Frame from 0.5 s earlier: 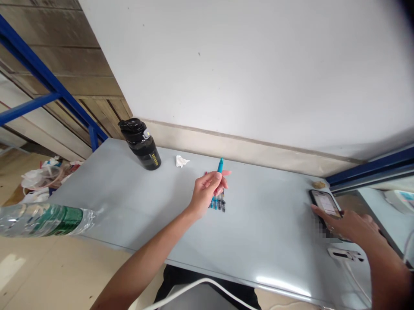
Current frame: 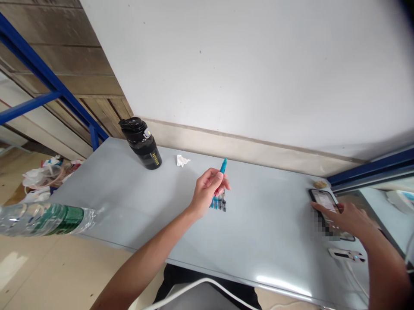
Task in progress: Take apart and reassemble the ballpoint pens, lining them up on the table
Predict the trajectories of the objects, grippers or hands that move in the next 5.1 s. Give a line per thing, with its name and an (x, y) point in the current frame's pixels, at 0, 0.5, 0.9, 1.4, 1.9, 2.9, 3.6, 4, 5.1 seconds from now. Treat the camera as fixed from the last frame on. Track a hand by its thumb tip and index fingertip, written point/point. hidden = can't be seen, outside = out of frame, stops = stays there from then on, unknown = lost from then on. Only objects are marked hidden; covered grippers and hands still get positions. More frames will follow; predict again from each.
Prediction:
blue-grip pen with pink clicker: (221, 174) (219, 173) (231, 185) (238, 188) (237, 186) (235, 184) (231, 185) (233, 186) (261, 193)
left hand: (222, 173)/(224, 179) (223, 174)/(223, 179) (234, 184)/(236, 192) (239, 194)/(241, 194) (234, 190)/(239, 187) (235, 189)/(239, 184) (234, 189)/(236, 184) (235, 191)/(237, 186) (211, 170)/(209, 167)

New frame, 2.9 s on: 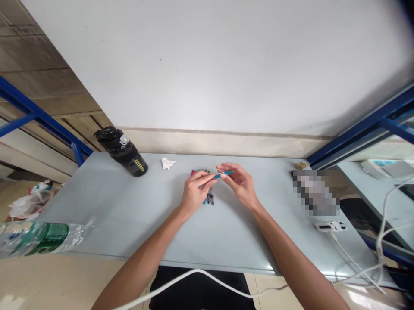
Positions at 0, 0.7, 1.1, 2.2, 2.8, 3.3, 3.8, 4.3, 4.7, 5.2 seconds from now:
blue-grip pen with pink clicker: (217, 177) (214, 177) (215, 178) (243, 181) (244, 176) (216, 185) stops
left hand: (216, 181)/(219, 175) (215, 181)/(217, 175) (215, 182)/(218, 178) (193, 167)/(191, 164) (194, 167)/(192, 165) (191, 165)/(190, 164) (193, 166)/(192, 165) stops
right hand: (222, 176)/(222, 168) (221, 177)/(222, 171) (221, 178)/(225, 177) (254, 163)/(255, 175) (261, 162)/(259, 175) (214, 188)/(212, 184) (206, 201)/(210, 187) (210, 209)/(209, 188) (210, 208)/(212, 195) (211, 206)/(213, 196)

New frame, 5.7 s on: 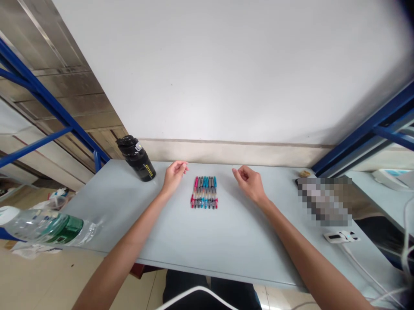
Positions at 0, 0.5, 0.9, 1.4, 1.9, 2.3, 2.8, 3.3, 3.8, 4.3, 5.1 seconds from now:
pink ballpoint pen: (194, 192) (194, 192) (194, 192) (194, 192) (194, 191) (189, 191) (189, 179) (197, 172) (218, 180) (219, 182) (219, 183)
left hand: (186, 164)/(186, 165) (183, 168)/(184, 169) (182, 169)/(183, 169) (195, 180)/(193, 176) (198, 183)/(196, 179) (194, 182)/(197, 182) (187, 170)/(187, 167) (188, 171)/(188, 168) (211, 176)/(214, 171) (212, 178)/(209, 173) (213, 180)/(211, 178)
right hand: (234, 170)/(241, 179) (234, 178)/(247, 187) (234, 179)/(246, 188) (232, 181)/(244, 189) (232, 181)/(244, 189) (231, 182)/(244, 189) (231, 182)/(243, 189) (229, 181)/(236, 188) (224, 183)/(221, 190) stops

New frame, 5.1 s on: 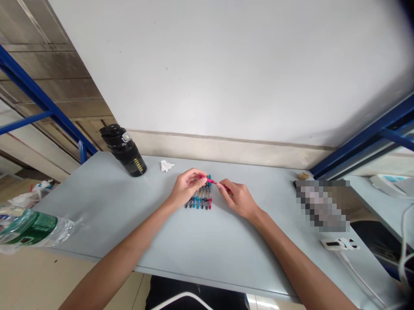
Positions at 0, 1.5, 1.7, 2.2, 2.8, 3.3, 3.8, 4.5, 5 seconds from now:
pink ballpoint pen: (214, 183) (195, 173) (197, 174) (214, 184) stops
left hand: (208, 179)/(206, 177) (186, 163)/(179, 181) (189, 165)/(183, 182) (209, 180)/(205, 187) (211, 184)/(210, 179) stops
right hand: (219, 186)/(219, 191) (226, 181)/(222, 182) (225, 182)/(220, 183) (218, 188)/(217, 191) stops

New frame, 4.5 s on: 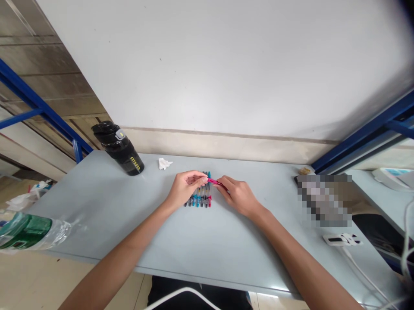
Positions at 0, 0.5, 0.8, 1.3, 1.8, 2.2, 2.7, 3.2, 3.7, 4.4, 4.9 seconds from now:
pink ballpoint pen: (214, 182) (214, 182) (214, 182) (214, 184) (238, 170) (254, 181) (249, 176) (223, 190) (225, 199) stops
gray ballpoint pen: (186, 204) (186, 204) (186, 204) (186, 204) (186, 204) (186, 204) (186, 204) (188, 193) (186, 187) (190, 162) (203, 169)
left hand: (208, 179)/(208, 178) (209, 180)/(209, 177) (209, 180)/(210, 180) (208, 182)/(211, 181) (207, 181)/(210, 178) (199, 172)/(199, 172) (193, 175)/(194, 173) (189, 176)/(193, 175) (191, 175)/(191, 170) (201, 171)/(206, 169) (205, 175)/(201, 172)
right hand: (218, 185)/(218, 188) (218, 185)/(218, 188) (218, 186)/(217, 189) (218, 184)/(227, 196) (251, 156)/(246, 167) (263, 163)/(267, 175) (252, 170)/(254, 183) (223, 205)/(225, 203) (223, 197)/(224, 196) (221, 175)/(218, 189) (216, 182)/(214, 191)

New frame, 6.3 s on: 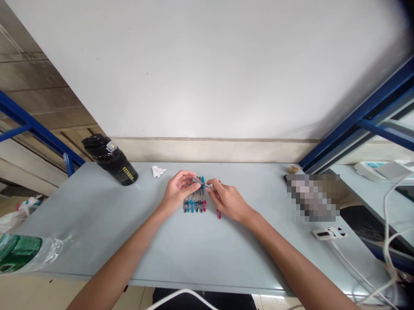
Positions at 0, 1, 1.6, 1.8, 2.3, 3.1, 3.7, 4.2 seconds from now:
gray ballpoint pen: (206, 184) (187, 174) (187, 174) (191, 176) (199, 182) (205, 184) stops
left hand: (200, 184)/(195, 179) (182, 169)/(180, 177) (182, 168)/(180, 176) (185, 170)/(184, 177) (189, 173)/(188, 176) (199, 183)/(201, 178) (201, 184)/(201, 182) (204, 189)/(204, 183)
right hand: (209, 190)/(207, 188) (212, 186)/(210, 187) (212, 186)/(210, 186) (212, 186)/(209, 186) (211, 188)/(208, 187) (210, 188)/(211, 189) (209, 189)/(207, 190) (206, 186)/(210, 200)

